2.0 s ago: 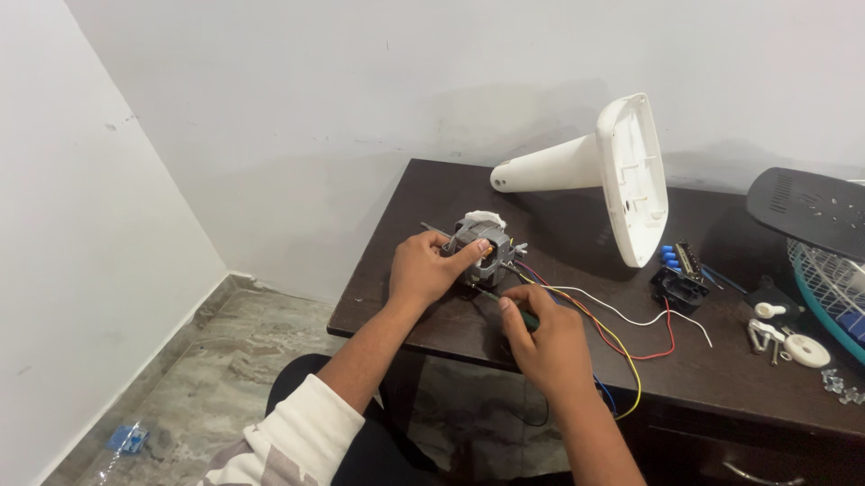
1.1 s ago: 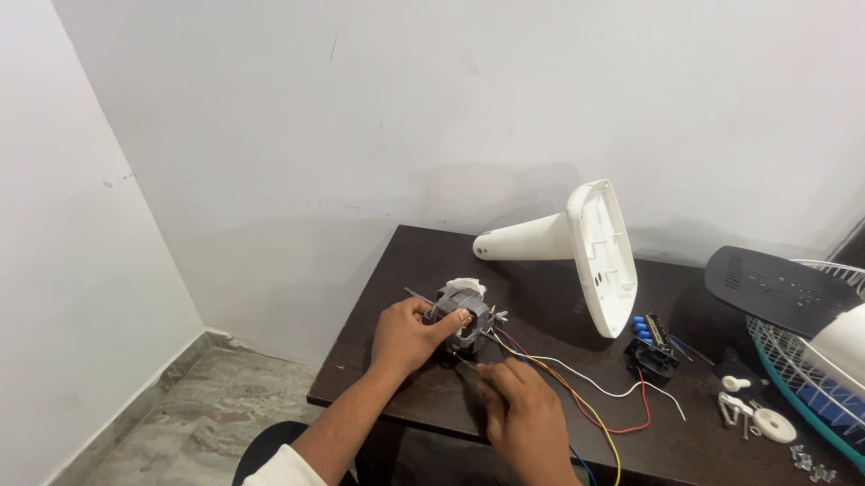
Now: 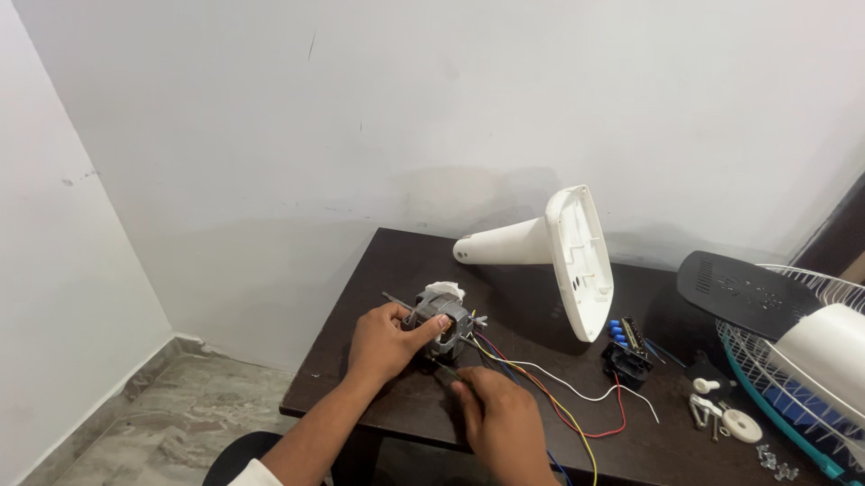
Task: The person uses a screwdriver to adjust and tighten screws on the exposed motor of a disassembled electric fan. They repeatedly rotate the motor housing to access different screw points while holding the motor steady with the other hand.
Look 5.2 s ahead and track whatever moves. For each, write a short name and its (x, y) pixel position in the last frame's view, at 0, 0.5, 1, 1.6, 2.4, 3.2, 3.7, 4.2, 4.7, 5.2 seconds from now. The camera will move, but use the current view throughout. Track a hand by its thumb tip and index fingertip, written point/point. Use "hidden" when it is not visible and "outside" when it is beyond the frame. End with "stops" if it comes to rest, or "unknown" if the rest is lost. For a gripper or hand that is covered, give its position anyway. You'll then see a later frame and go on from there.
green-handled screwdriver: (461, 379) (465, 378) (441, 380) (477, 385) (479, 384) (471, 385) (470, 383) (469, 385) (455, 383) (474, 381)
right hand: (455, 386)/(462, 376) (466, 376)/(470, 387) (455, 395)/(443, 381) (473, 382)/(473, 376) (471, 378)/(473, 377) (459, 388)/(465, 375) (465, 387)/(469, 379) (458, 384)/(466, 386) (447, 390)/(452, 376) (463, 377)/(468, 380)

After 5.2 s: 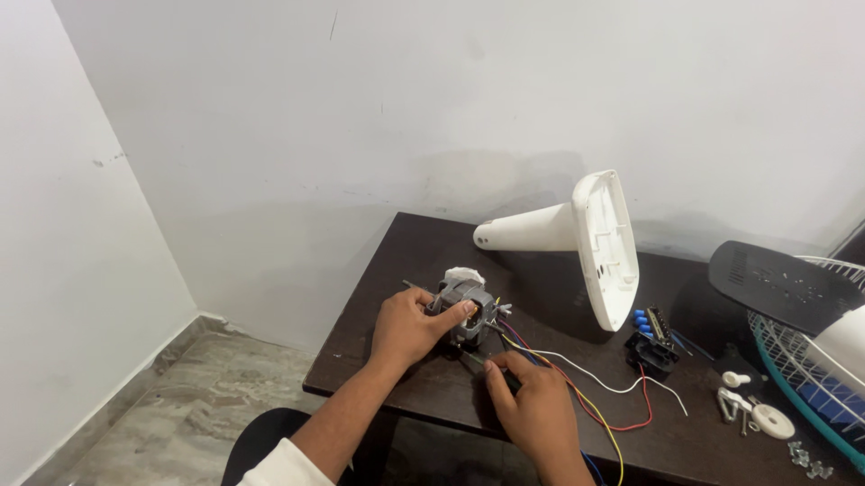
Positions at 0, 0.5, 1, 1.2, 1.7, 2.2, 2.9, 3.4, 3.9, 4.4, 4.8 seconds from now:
right hand: (487, 366)/(492, 369) (489, 367)/(494, 368) (489, 365)/(493, 364) (490, 364)/(493, 365) (485, 367)/(490, 362) (488, 364)/(492, 361) (488, 366)/(492, 367) (483, 374)/(488, 361) (493, 361)/(492, 365) (481, 365)/(488, 350) (484, 362)/(492, 359)

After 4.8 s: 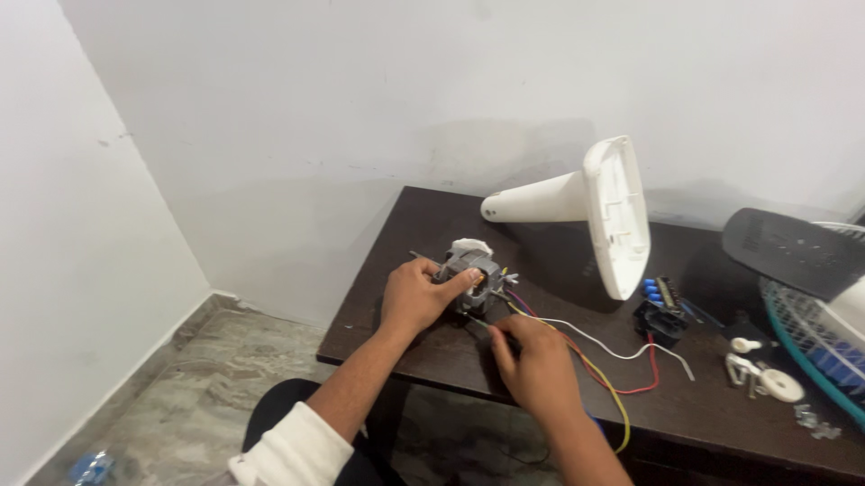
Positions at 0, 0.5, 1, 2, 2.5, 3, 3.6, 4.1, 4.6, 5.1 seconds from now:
green-handled screwdriver: (500, 336) (498, 334) (495, 329) (481, 329) (479, 323) (490, 333) (500, 335) (496, 334) (496, 331) (504, 331)
right hand: (490, 330)/(498, 327) (487, 334)/(494, 328) (487, 326)/(491, 331) (484, 332)/(486, 355) (478, 336)/(481, 319) (486, 338)/(488, 328) (490, 330)/(495, 331) (487, 333)/(493, 333) (487, 330)/(493, 328) (500, 327)/(503, 325)

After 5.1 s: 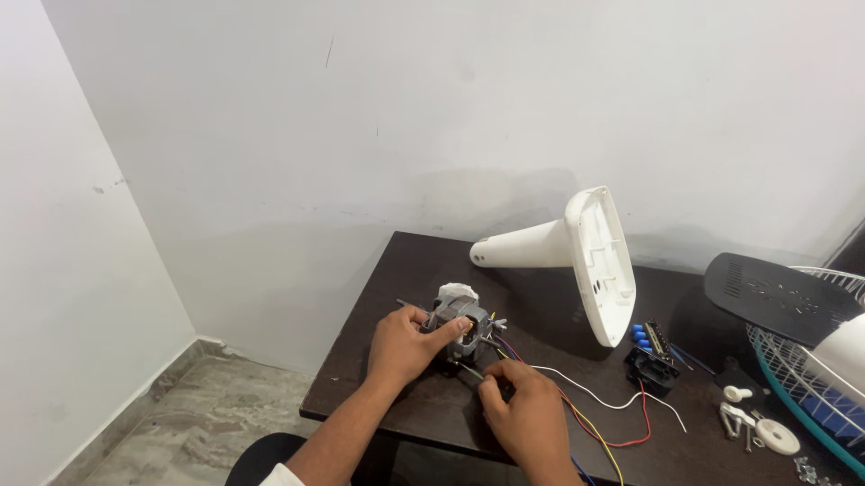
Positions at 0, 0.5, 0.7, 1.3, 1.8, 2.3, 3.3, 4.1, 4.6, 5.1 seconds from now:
left hand: (467, 326)/(429, 332) (467, 329)/(431, 336) (466, 326)/(431, 334) (464, 328)/(430, 338) (466, 331)/(428, 339) (466, 329)/(429, 334) (502, 297)/(484, 262) (488, 308)/(479, 310) (482, 296)/(481, 295) (481, 296)/(475, 291)
right hand: (488, 377)/(491, 374) (483, 385)/(487, 379) (477, 392)/(480, 380) (475, 383)/(484, 383) (478, 377)/(489, 375) (484, 380)/(486, 381) (486, 376)/(489, 372) (479, 387)/(481, 382) (484, 381)/(488, 376) (487, 384)/(488, 374)

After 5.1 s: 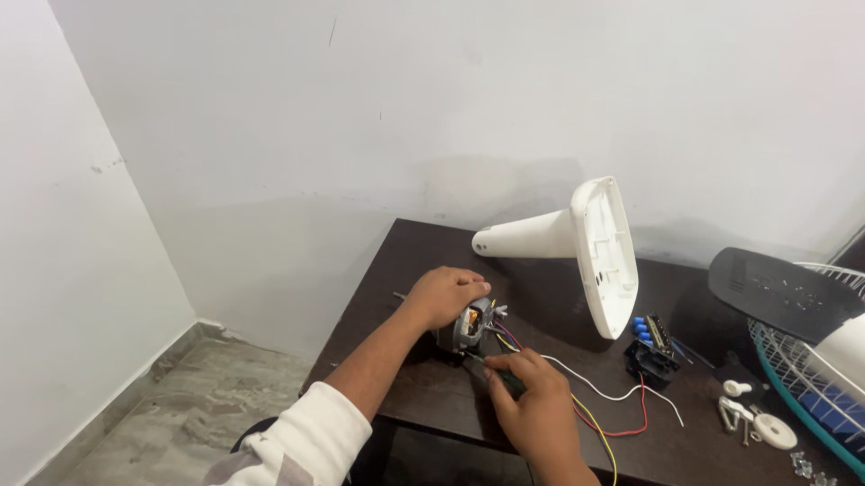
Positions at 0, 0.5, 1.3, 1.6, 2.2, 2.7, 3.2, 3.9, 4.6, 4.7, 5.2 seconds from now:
right hand: (490, 373)/(492, 363) (500, 369)/(504, 369) (503, 369)/(507, 368) (487, 389)/(483, 379) (508, 361)/(504, 360) (507, 362)/(501, 362) (500, 368)/(498, 361) (508, 357)/(500, 371) (496, 371)/(502, 367) (503, 362)/(508, 374) (489, 379)/(493, 366)

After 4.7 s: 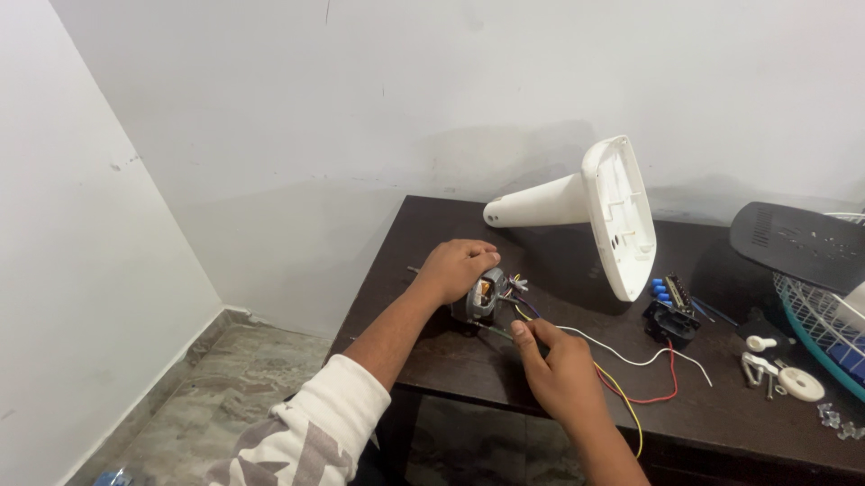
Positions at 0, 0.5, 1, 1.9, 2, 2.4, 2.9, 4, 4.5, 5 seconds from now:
right hand: (517, 330)/(523, 342) (503, 348)/(507, 335) (505, 343)/(515, 333) (507, 334)/(512, 329) (517, 324)/(520, 348) (509, 344)/(514, 338) (512, 337)/(518, 336) (500, 332)/(510, 317) (502, 346)/(513, 339) (500, 340)/(515, 335)

